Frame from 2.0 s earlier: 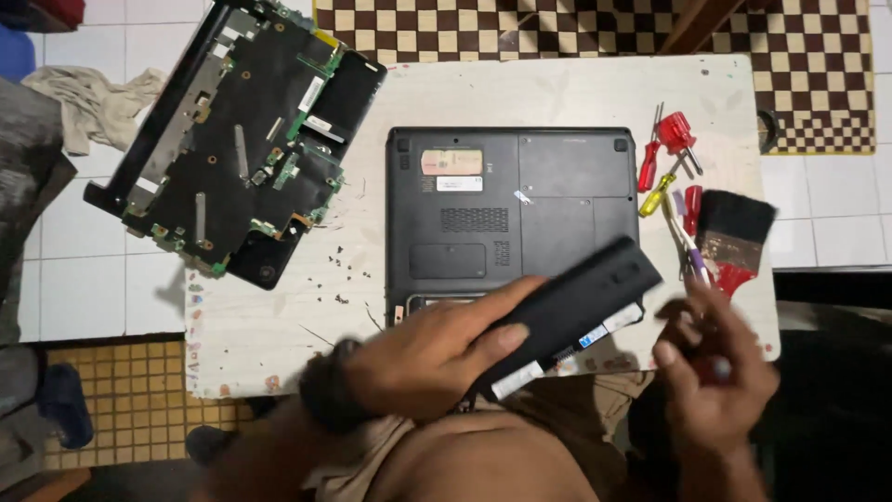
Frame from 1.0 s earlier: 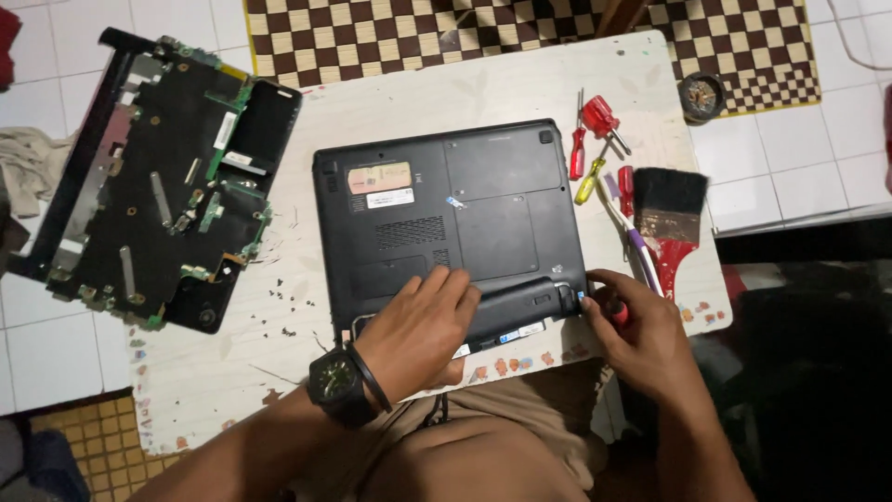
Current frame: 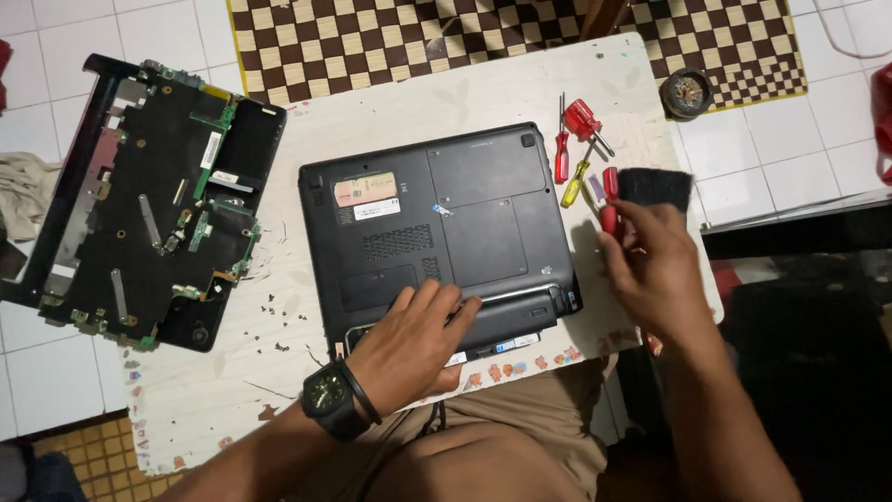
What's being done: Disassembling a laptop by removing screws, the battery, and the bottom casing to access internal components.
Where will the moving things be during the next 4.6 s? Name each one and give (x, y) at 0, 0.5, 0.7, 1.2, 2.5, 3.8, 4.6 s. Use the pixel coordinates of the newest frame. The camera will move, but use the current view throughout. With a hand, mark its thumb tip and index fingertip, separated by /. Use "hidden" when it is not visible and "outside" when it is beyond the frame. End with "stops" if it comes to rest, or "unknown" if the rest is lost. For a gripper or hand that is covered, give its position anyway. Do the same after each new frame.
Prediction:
black laptop battery: (464, 325) (467, 324) (467, 324) (470, 327) (519, 321) (464, 332) (456, 325)
screwdriver with red and black handle: (610, 230) (579, 230) (580, 230) (590, 249) stops
left hand: (455, 364)/(477, 301) (457, 364)/(479, 301) (458, 370)/(476, 302) (459, 374)/(480, 305) (382, 394)/(328, 300) (376, 366)/(358, 325) (386, 360)/(364, 324)
right hand: (602, 241)/(611, 213) (573, 235)/(584, 203) (577, 237)/(588, 202) (588, 294)/(585, 282) (602, 306)/(592, 290) (549, 311)/(535, 296) (538, 315)/(540, 279)

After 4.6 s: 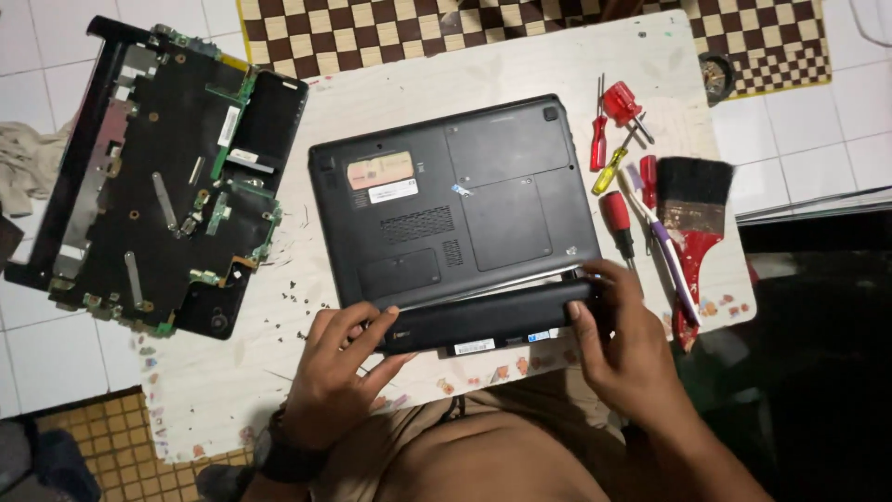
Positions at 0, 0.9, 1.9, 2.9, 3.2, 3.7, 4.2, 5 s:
black laptop battery: (488, 317) (487, 311) (488, 309) (483, 308) (475, 309) (464, 314) stops
left hand: (413, 351)/(392, 314) (415, 351)/(401, 312) (412, 353)/(404, 308) (407, 358)/(388, 319) (401, 363)/(376, 319) (390, 364)/(369, 323) stops
right hand: (575, 308)/(576, 271) (562, 309)/(588, 267) (551, 309)/(578, 278) (546, 317)/(585, 286) (540, 313)/(583, 283) (534, 323)/(574, 288) (539, 320)/(576, 289) (540, 313)/(574, 286)

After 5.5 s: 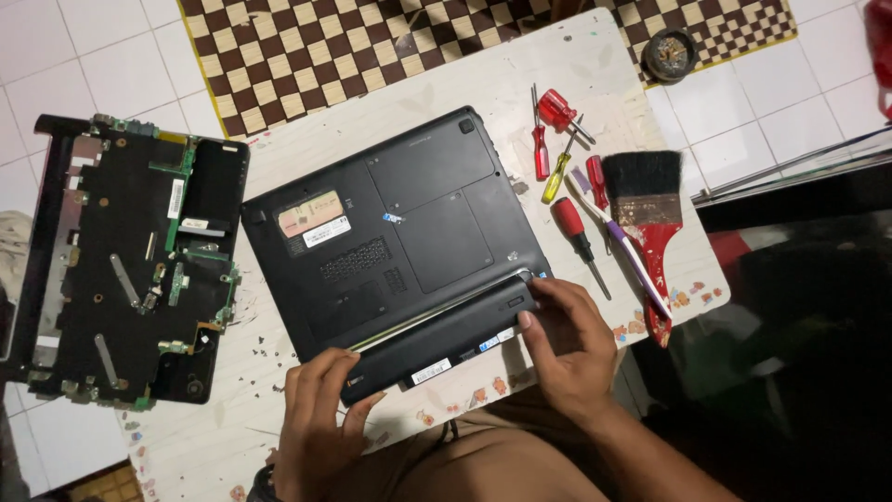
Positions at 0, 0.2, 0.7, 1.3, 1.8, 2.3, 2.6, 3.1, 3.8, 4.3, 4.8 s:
left hand: (378, 392)/(356, 358) (377, 390)/(352, 357) (377, 391)/(352, 355) (377, 391)/(348, 383) (374, 387)/(355, 380) (372, 390)/(356, 382) (373, 391)/(358, 383) (380, 397)/(362, 389) (378, 397)/(364, 386) (373, 396)/(358, 386) (370, 395)/(353, 381)
right hand: (527, 316)/(536, 282) (523, 317)/(533, 284) (525, 298)/(527, 293) (528, 290)/(533, 290) (523, 293)/(532, 293) (519, 294)/(530, 293) (516, 291)/(526, 293) (522, 293)/(529, 294) (517, 299)/(533, 300) (520, 301)/(530, 296) (513, 302)/(522, 299)

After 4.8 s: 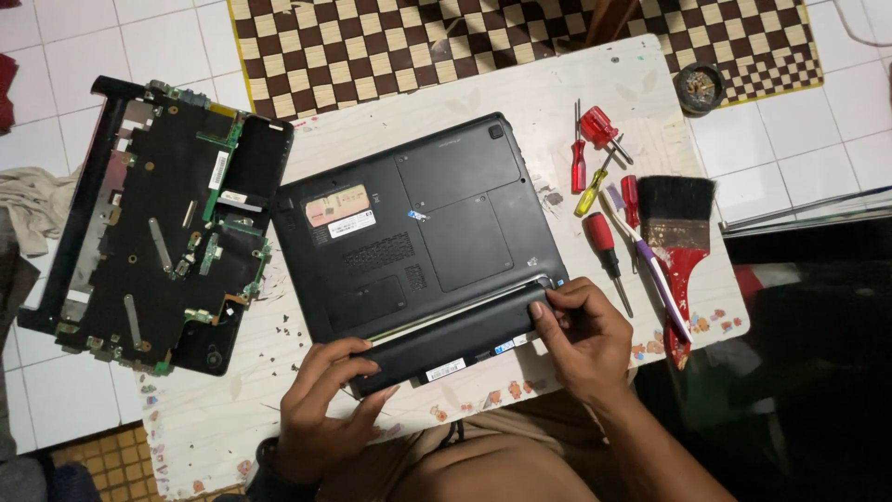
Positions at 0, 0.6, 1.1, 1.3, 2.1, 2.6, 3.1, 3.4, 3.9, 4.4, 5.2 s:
black laptop battery: (452, 339) (447, 338) (448, 337) (447, 338) (448, 337) (447, 336) (448, 336) (447, 335) (448, 336) (449, 337) (689, 68)
left hand: (389, 384)/(372, 368) (391, 380)/(374, 343) (388, 380)/(373, 344) (390, 379)/(374, 343) (387, 380)/(372, 343) (388, 378)/(372, 341) (388, 380)/(373, 342) (388, 381)/(373, 341) (389, 384)/(374, 341) (388, 385)/(373, 339) (389, 392)/(352, 348)
right hand: (537, 308)/(546, 306) (542, 306)/(544, 304) (535, 300)/(548, 308) (532, 303)/(549, 310) (535, 307)/(544, 300) (534, 305)/(548, 308) (533, 310)/(547, 310) (534, 309)/(548, 309) (550, 306)/(548, 298) (483, 349)/(453, 309) (681, 118)/(714, 56)

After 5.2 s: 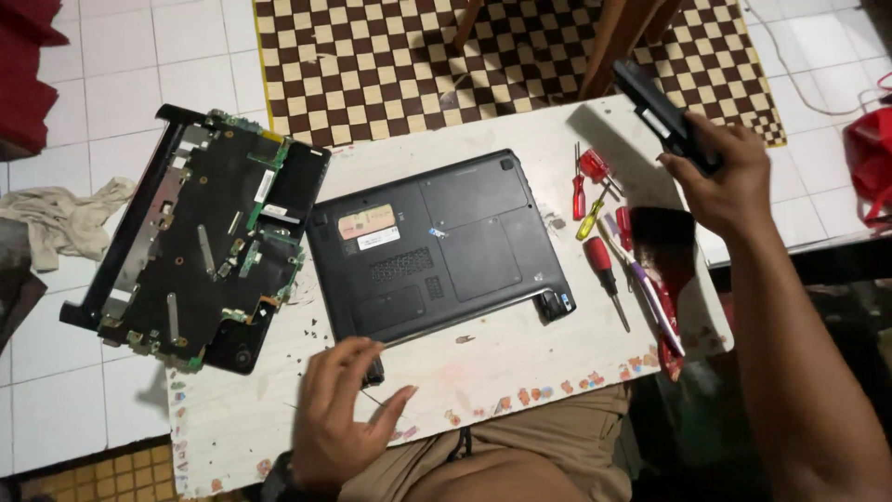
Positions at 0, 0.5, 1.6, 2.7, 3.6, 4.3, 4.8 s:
black laptop battery: (670, 120) (643, 127) (643, 131) (649, 143) stops
laptop bottom casing: (435, 247) (433, 247) (462, 254) (464, 259) (473, 268) stops
laptop motherboard: (206, 241) (206, 241) (206, 241) (206, 241) (216, 238) (218, 243) (176, 234)
small black module with wire: hidden hidden hidden hidden hidden (237, 273) (304, 302)
left hand: (411, 388)/(380, 345) (466, 326)/(438, 264) (468, 320)/(462, 284) (472, 348)/(474, 378) (203, 236)/(152, 222) (202, 233)/(170, 234) (157, 218)/(125, 207)
right hand: (666, 159)/(690, 111) (641, 169)/(663, 126) (649, 164)/(673, 126) (495, 169)/(496, 186) (457, 202)/(458, 189) (251, 261)/(236, 252) (322, 299)/(318, 294)

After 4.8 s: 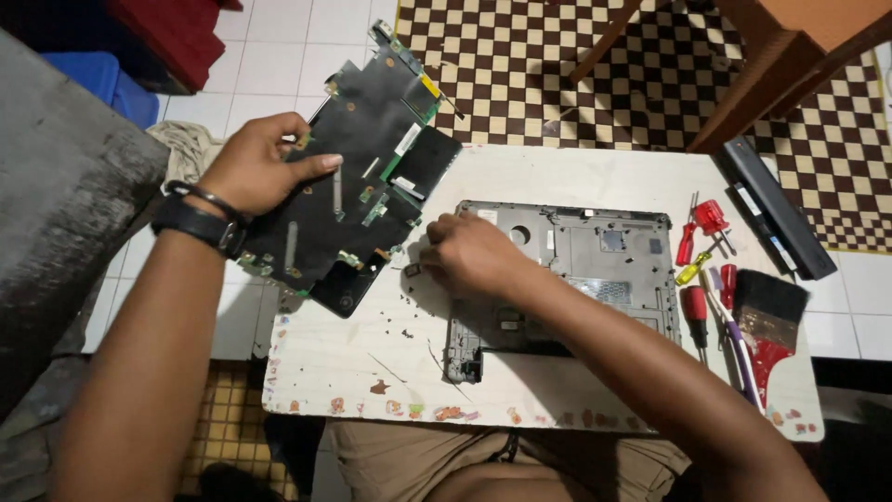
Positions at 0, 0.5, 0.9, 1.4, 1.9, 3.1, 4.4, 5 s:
laptop motherboard: (334, 181) (532, 207) (584, 274) (601, 257) (564, 269) (554, 283) stops
white ribbon cable with small board: hidden (390, 182) (390, 182) (390, 182) (390, 182) (390, 182) (400, 175) (426, 172)
left hand: (332, 163)/(311, 147) (519, 219)/(502, 228) (578, 306)/(578, 300) (481, 257)/(470, 229) (471, 286)/(461, 261) (423, 257)/(410, 260) (356, 213)/(331, 211) (364, 211)/(353, 199)
right hand: (430, 271)/(427, 265) (618, 249)/(575, 218) (706, 289)/(688, 246) (739, 278)/(718, 244) (680, 291)/(692, 254) (660, 300)/(685, 271) stops

